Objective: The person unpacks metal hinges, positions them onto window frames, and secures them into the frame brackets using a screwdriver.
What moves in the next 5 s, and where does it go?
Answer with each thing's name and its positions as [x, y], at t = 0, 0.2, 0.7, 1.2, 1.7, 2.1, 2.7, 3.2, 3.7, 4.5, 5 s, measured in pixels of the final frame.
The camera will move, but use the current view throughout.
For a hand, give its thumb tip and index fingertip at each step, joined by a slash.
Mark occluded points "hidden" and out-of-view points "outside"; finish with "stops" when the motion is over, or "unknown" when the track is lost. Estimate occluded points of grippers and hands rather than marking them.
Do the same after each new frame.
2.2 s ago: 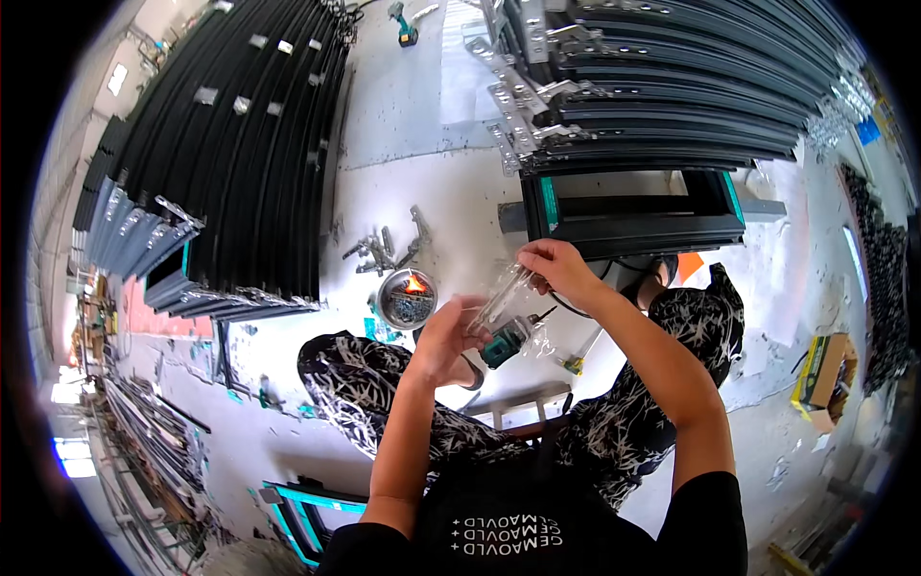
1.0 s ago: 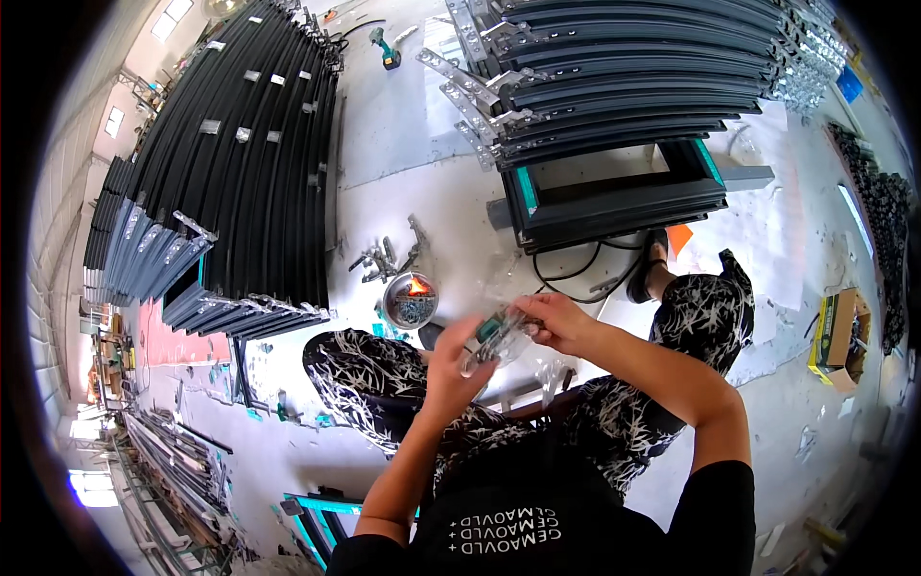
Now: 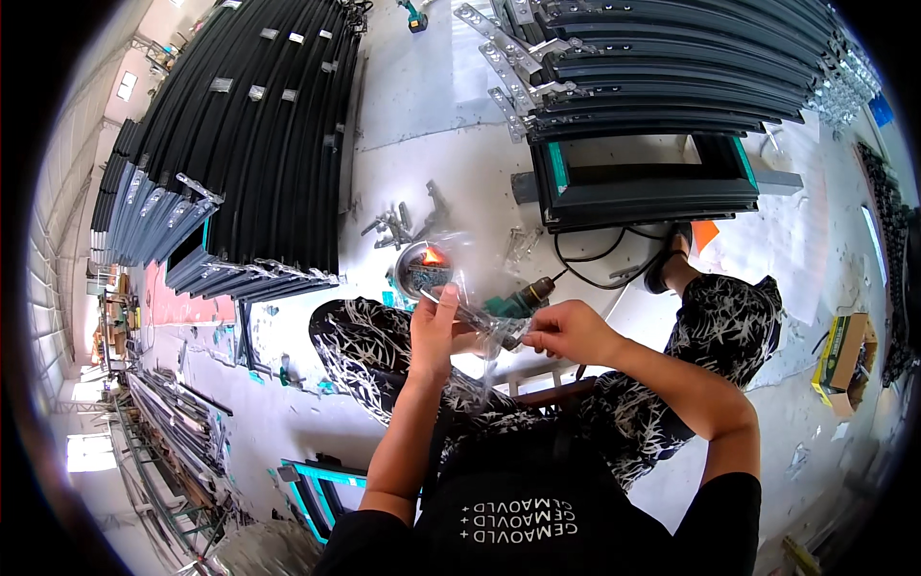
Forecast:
metal friction hinge: [468, 314] [432, 333] [502, 309] [516, 304] [491, 299] [476, 258] [510, 216] [517, 221] [548, 216] stops
metal friction hinge: hidden hidden hidden hidden hidden hidden hidden hidden hidden [519, 246] [480, 243]
clear plastic wrapper: [484, 323] [511, 364] hidden hidden hidden hidden hidden hidden hidden hidden hidden
clear plastic wrapper: hidden hidden hidden hidden hidden hidden hidden hidden hidden [525, 250] [484, 240]
left hand: [444, 285]/[458, 290] [393, 296]/[414, 311] [482, 283]/[503, 298] [509, 288]/[518, 307] [460, 287]/[477, 290] [502, 272]/[501, 261] [504, 231]/[500, 221] [509, 236]/[506, 227] [549, 225]/[546, 209] [497, 257]/[494, 262] [444, 235]/[449, 234]
right hand: [528, 342]/[535, 343] [554, 363]/[561, 361] [515, 331]/[520, 311] [522, 322]/[525, 309] [542, 272]/[541, 262] [580, 254]/[577, 248] [564, 260]/[560, 263] [564, 269]/[561, 274] [560, 283]/[558, 289] [565, 298]/[562, 303] [542, 267]/[550, 247]

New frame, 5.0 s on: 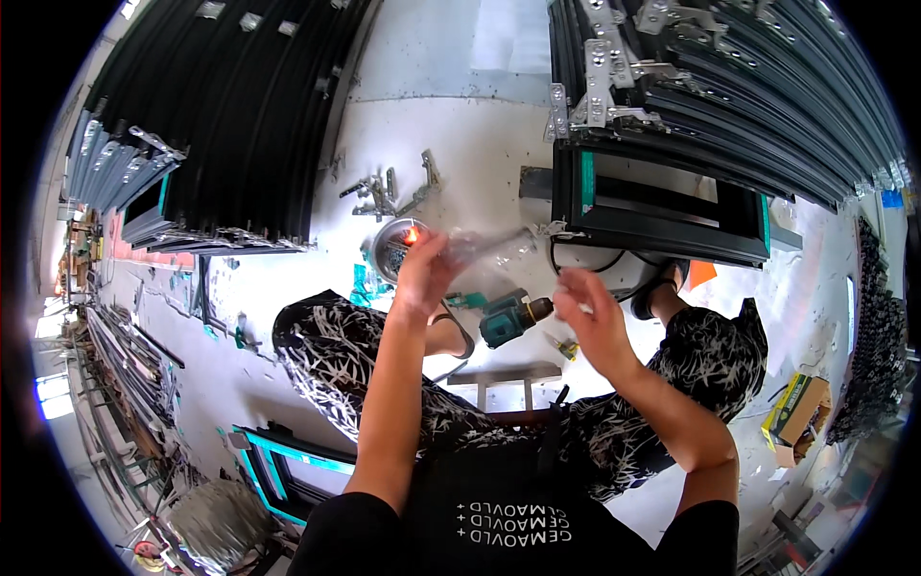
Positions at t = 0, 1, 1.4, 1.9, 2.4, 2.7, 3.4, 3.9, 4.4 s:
metal friction hinge: [482, 248] [537, 285] [527, 308] [535, 337] [520, 328] [421, 318] [502, 343] [516, 345] [507, 355]
clear plastic wrapper: [489, 249] [524, 279] [515, 310] [535, 339] [528, 328] [589, 272] hidden hidden hidden
left hand: [444, 233]/[449, 233] [483, 305]/[479, 299] [467, 306]/[466, 295] [496, 343]/[506, 331] [473, 345]/[480, 332] [381, 337]/[388, 331] [493, 342]/[500, 335] [508, 361]/[502, 348] [468, 318]/[469, 323]
right hand: [556, 301]/[564, 276] [571, 298]/[564, 286] [574, 323]/[564, 308] [571, 333]/[562, 329] [577, 324]/[573, 328] [632, 285]/[635, 288] [521, 362]/[520, 350] [529, 360]/[531, 343] [543, 354]/[550, 341]

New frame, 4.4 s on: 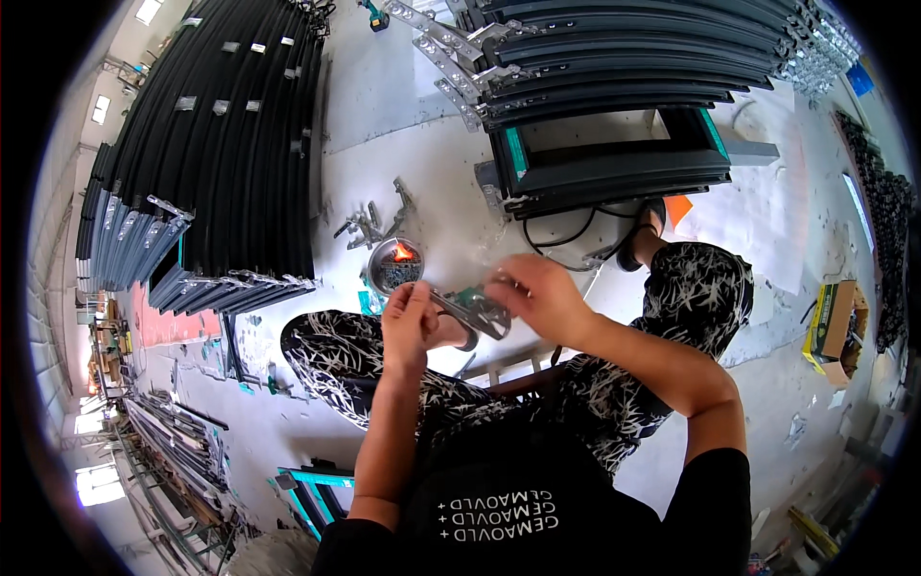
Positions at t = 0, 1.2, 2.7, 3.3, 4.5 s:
metal friction hinge: [468, 311] [480, 219] [503, 231] [503, 229] [494, 237]
left hand: [426, 285]/[430, 291] [473, 232]/[469, 224] [495, 243]/[492, 225] [496, 237]/[493, 226] [483, 253]/[481, 236]
right hand: [490, 296]/[494, 284] [586, 197]/[587, 159] [587, 217]/[586, 172] stops

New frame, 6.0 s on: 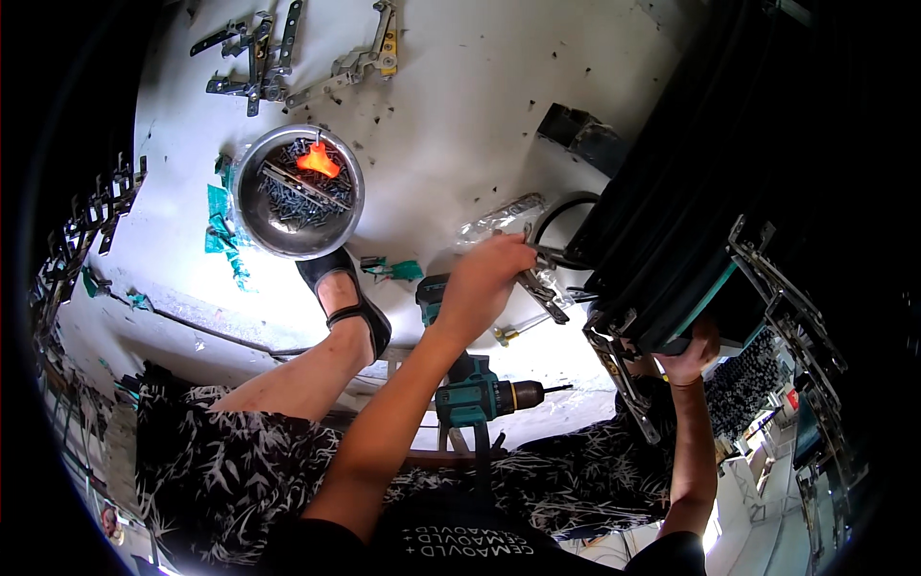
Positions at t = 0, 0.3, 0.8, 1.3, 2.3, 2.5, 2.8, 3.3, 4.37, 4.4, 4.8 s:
metal friction hinge: [544, 281] [537, 279] [544, 281] [546, 280] [560, 262] [555, 253] [566, 261] stops
teal cordless drill: [469, 379] [469, 379] [469, 379] [469, 379] [469, 379] [469, 379] [469, 379] [469, 379] [469, 379] [469, 379] [492, 359]
left hand: [509, 272]/[531, 261] [502, 271]/[521, 261] [511, 274]/[527, 264] [514, 269]/[528, 260] [558, 286]/[580, 274] [568, 309]/[585, 301] [536, 285]/[554, 281] [551, 274]/[541, 245] [499, 279]/[483, 255] [492, 291]/[477, 266] [485, 370]/[482, 333]
right hand: [642, 331]/[695, 310] [642, 332]/[693, 311] [644, 330]/[694, 311] [644, 329]/[694, 312] [639, 330]/[693, 309] [637, 328]/[692, 307] [635, 326]/[693, 304] [637, 325]/[691, 302] [643, 295]/[686, 284] [645, 300]/[687, 293] [516, 318]/[528, 313]

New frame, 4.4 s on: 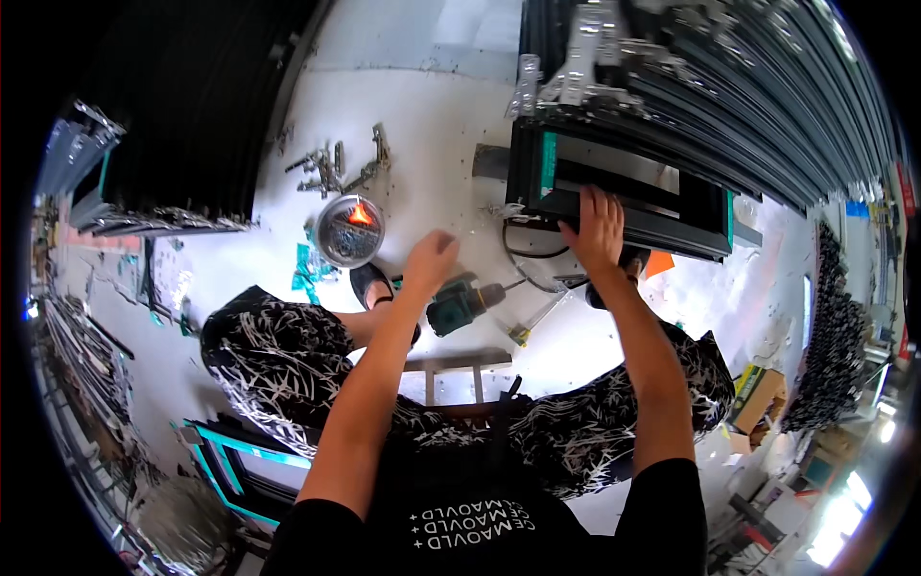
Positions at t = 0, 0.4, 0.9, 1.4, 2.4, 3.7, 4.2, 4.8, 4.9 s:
yellow T-handle screwdriver: [524, 331] [524, 331] [520, 336] [622, 344] [406, 225] [420, 212] [418, 190] [422, 195] [426, 202]
left hand: [455, 243]/[448, 240] [479, 320]/[466, 287] [473, 318]/[461, 290] [478, 225]/[474, 209] [407, 201]/[399, 183] unknown
right hand: [569, 221]/[586, 193] [533, 330]/[547, 329] [525, 325]/[525, 324] [611, 337]/[612, 337] [431, 212]/[431, 220] [449, 211]/[447, 220] [450, 197]/[447, 206] [453, 193]/[450, 202] [453, 202]/[451, 209]

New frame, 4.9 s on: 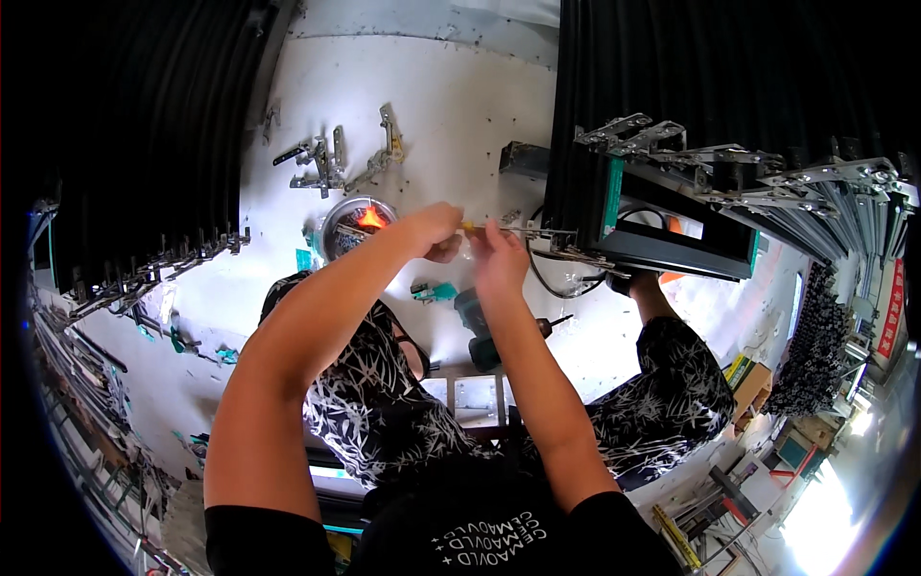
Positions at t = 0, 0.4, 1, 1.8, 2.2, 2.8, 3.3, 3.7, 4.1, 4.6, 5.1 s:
yellow T-handle screwdriver: [471, 228] [470, 223] [472, 213] [469, 212] [434, 239] [415, 209] [463, 226] [462, 227] [464, 227] [468, 222] [469, 219]
left hand: [461, 208]/[456, 231] [469, 218]/[466, 221] [454, 230]/[451, 203] [444, 220]/[447, 209] [412, 256]/[406, 239] [407, 215]/[402, 204] [453, 228]/[452, 224] [454, 228]/[454, 227] [456, 227]/[456, 225] [458, 211]/[460, 223] [458, 211]/[463, 224]
right hand: [492, 217]/[489, 225] [499, 213]/[494, 220] [501, 212]/[497, 215] [500, 213]/[495, 214] [458, 230]/[453, 231] [446, 209]/[439, 210] [491, 224]/[487, 227] [493, 224]/[489, 226] [494, 224]/[489, 226] [499, 218]/[493, 221] [499, 217]/[494, 223]

